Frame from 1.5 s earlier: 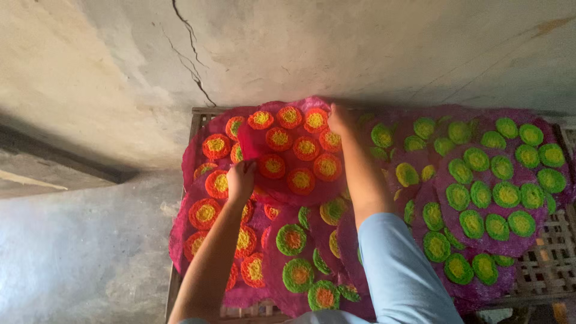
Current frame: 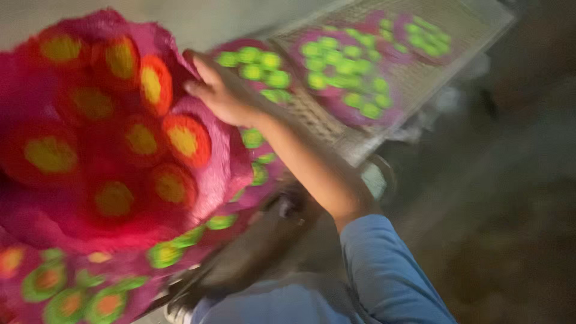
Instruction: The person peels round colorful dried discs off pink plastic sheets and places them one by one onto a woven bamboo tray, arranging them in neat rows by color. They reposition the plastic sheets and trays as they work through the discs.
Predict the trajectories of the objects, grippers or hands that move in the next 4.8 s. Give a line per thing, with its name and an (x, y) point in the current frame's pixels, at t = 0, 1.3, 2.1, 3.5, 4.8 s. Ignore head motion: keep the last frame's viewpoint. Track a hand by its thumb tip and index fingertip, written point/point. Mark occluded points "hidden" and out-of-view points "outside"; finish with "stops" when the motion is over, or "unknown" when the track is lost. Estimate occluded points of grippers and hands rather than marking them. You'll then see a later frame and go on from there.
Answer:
pink plastic sheet: (117, 135) (506, 76) (392, 49) (421, 37) (421, 37)
orange disc with yellow center: hidden (529, 64) (395, 41) outside outside
orange disc with yellow center: hidden hidden (387, 19) (386, 30) outside
orange disc with yellow center: hidden hidden (387, 32) (387, 32) (405, 28)
right hand: (188, 82)/(192, 49) (542, 68)/(534, 60) (406, 35)/(404, 37) outside outside

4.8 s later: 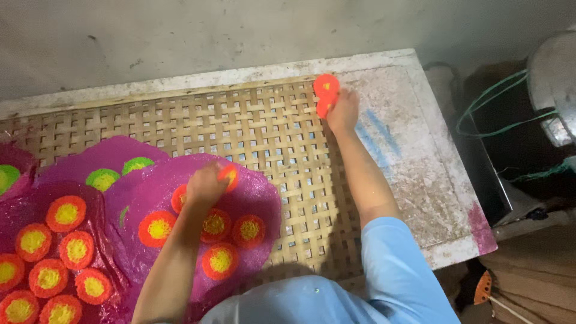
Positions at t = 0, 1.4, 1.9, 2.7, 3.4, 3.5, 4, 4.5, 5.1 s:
pink plastic sheet: (205, 225) (205, 225) (205, 225) (205, 225) (205, 225) (205, 225) (205, 225) (214, 234) (237, 233)
orange disc with yellow center: (229, 176) (331, 133) stops
orange disc with yellow center: (183, 198) (318, 160) (333, 155) stops
orange disc with yellow center: (248, 231) (256, 229) (255, 225) (335, 174) (339, 179) stops
orange disc with yellow center: (214, 225) (214, 225) (214, 225) (218, 217) (343, 193) (341, 197) (344, 202) stops
orange disc with yellow center: (220, 261) (220, 261) (220, 261) (220, 261) (221, 256) (223, 257) (331, 230) (352, 228) (352, 228)
orange disc with yellow center: (179, 260) (179, 260) (179, 260) (179, 260) (179, 260) (179, 260) (187, 258) (213, 260) (357, 257)
left hand: (228, 178)/(217, 168) (263, 224)/(259, 204) (257, 230)/(248, 222) (220, 223)/(214, 218) (218, 258)/(207, 244) (221, 258)/(212, 248) (197, 268)/(187, 244) (225, 274)/(216, 262) (189, 258)/(168, 239)
right hand: (330, 103)/(338, 89) (321, 161)/(320, 148) (333, 159)/(339, 148) (333, 180)/(340, 168) (351, 194)/(353, 181) (350, 198)/(354, 186) (338, 231)/(338, 216) (329, 253)/(331, 242) (364, 257)/(370, 244)

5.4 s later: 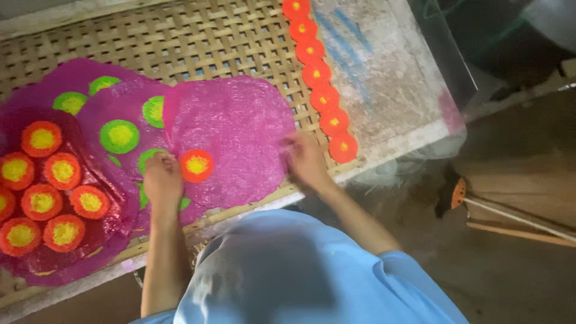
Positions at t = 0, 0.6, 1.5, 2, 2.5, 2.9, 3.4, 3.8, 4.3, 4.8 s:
pink plastic sheet: (229, 141) (212, 149) (253, 115) (404, 73) (390, 82) stops
orange disc with yellow center: (196, 166) (277, 13) outside stops
green disc with yellow center: hidden hidden (160, 110) (160, 110) (160, 110) (161, 108) (265, 29) (269, 17) (269, 10) (269, 10)
green disc with yellow center: (119, 136) (119, 136) (119, 136) (119, 136) (119, 136) (119, 136) (120, 137) (121, 137) (235, 83) (272, 33)
left hand: (172, 158)/(169, 156) (145, 145)/(146, 136) (227, 100)/(236, 90) (164, 130)/(163, 119) (155, 112)/(139, 103) (166, 119)/(147, 109) (152, 131)/(128, 123) (119, 141)/(106, 141) (221, 96)/(211, 79) (188, 145)/(178, 135)
right hand: (290, 147)/(288, 136) (278, 15)/(278, 8) (254, 71)/(248, 47) (432, 99)/(439, 96) (423, 99)/(442, 97) (211, 122)/(206, 121) (266, 39)/(266, 30) (278, 14)/(278, 3) (241, 73)/(236, 71) (281, 33)/(281, 17)

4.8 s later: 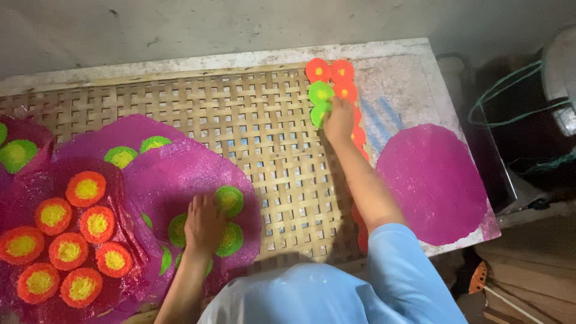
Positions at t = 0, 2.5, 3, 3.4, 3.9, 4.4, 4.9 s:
pink plastic sheet: (191, 216) (191, 216) (191, 216) (191, 216) (231, 213) (255, 230) (255, 230)
green disc with yellow center: (229, 201) (327, 147) stops
green disc with yellow center: (180, 230) (328, 197) (339, 215) stops
green disc with yellow center: (200, 265) (202, 270) (231, 291) (335, 232) (342, 248) stops
green disc with yellow center: hidden hidden hidden hidden (189, 232) (215, 231) (321, 255)
green disc with yellow center: hidden hidden hidden hidden outside outside (246, 318)
left hand: (221, 209)/(213, 197) (199, 253)/(192, 235) (249, 268)/(241, 252) (228, 272)/(207, 233) (246, 256)/(251, 237) (212, 237)/(202, 227) (245, 275)/(238, 249)
right hand: (327, 113)/(331, 100) (330, 181)/(331, 168) (287, 233)/(278, 239) (338, 208)/(341, 194) (348, 211)/(356, 197) (285, 257)/(285, 247) (324, 254)/(321, 239)

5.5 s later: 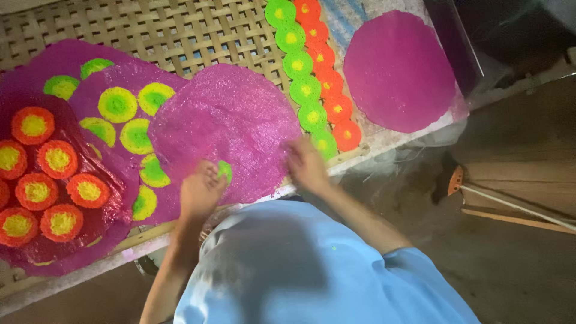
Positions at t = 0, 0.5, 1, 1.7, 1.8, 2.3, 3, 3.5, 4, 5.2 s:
pink plastic sheet: (225, 133) (229, 120) (226, 121) (228, 117) (258, 60) (397, 67) stops
dark magenta plastic sheet: (47, 180) (47, 180) (47, 180) (47, 180) (47, 180) (47, 180) (21, 151) (157, 93) (162, 95) (162, 95)
green disc with yellow center: (222, 173) (264, 58) outside outside stops
orange disc with yellow center: (32, 125) (32, 125) (32, 125) (32, 125) (32, 125) (32, 125) (32, 125) (164, 41) (204, 17) outside
orange disc with yellow center: (9, 159) (9, 159) (9, 159) (9, 159) (9, 159) (9, 159) (9, 159) (9, 159) (156, 74) (252, 14)
orange disc with yellow center: (58, 159) (58, 159) (58, 159) (58, 159) (58, 159) (58, 159) (58, 159) (58, 159) (58, 159) (197, 83)
left hand: (226, 177)/(216, 173) (209, 161)/(198, 139) (188, 149)/(175, 133) (191, 142)/(180, 125) (184, 143)/(173, 127) (163, 145)/(147, 133) (62, 120)/(62, 121) (136, 80)/(127, 67) (146, 78)/(138, 73) (197, 95)/(186, 77)
right hand: (290, 156)/(286, 145) (270, 65)/(267, 50) outside (243, 60)/(242, 49) (306, 22)/(309, 13) (431, 73)/(454, 64) (300, 65)/(307, 46) (190, 65)/(182, 55) (216, 14)/(216, 15) (261, 16)/outside

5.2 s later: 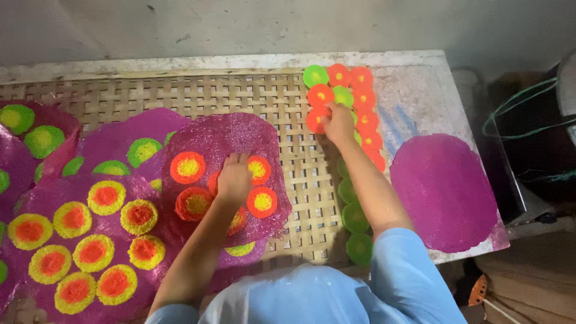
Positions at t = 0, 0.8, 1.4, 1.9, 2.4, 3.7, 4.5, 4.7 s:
orange disc with yellow center: (257, 169) (321, 146) (326, 155) stops
orange disc with yellow center: (262, 202) (265, 204) (301, 200) (323, 192) (335, 226) stops
orange disc with yellow center: (217, 183) (217, 183) (217, 183) (232, 189) (318, 214) outside stops
orange disc with yellow center: (193, 203) (193, 203) (193, 203) (193, 203) (194, 212) (337, 295) outside outside
orange disc with yellow center: (234, 220) (234, 220) (234, 220) (234, 220) (234, 220) (240, 218) (330, 251) (332, 252)
left hand: (251, 174)/(246, 156) (258, 205)/(259, 184) (264, 196)/(264, 189) (228, 183)/(220, 175) (215, 208)/(206, 185) (237, 224)/(232, 212) (187, 183)/(166, 168) (182, 177)/(164, 162)
right hand: (324, 118)/(327, 106) (329, 142)/(329, 129) (308, 187)/(300, 178) (332, 160)/(332, 144) (321, 195)/(319, 181) (340, 220)/(344, 204) (339, 248)/(343, 235) (340, 209)/(342, 202)

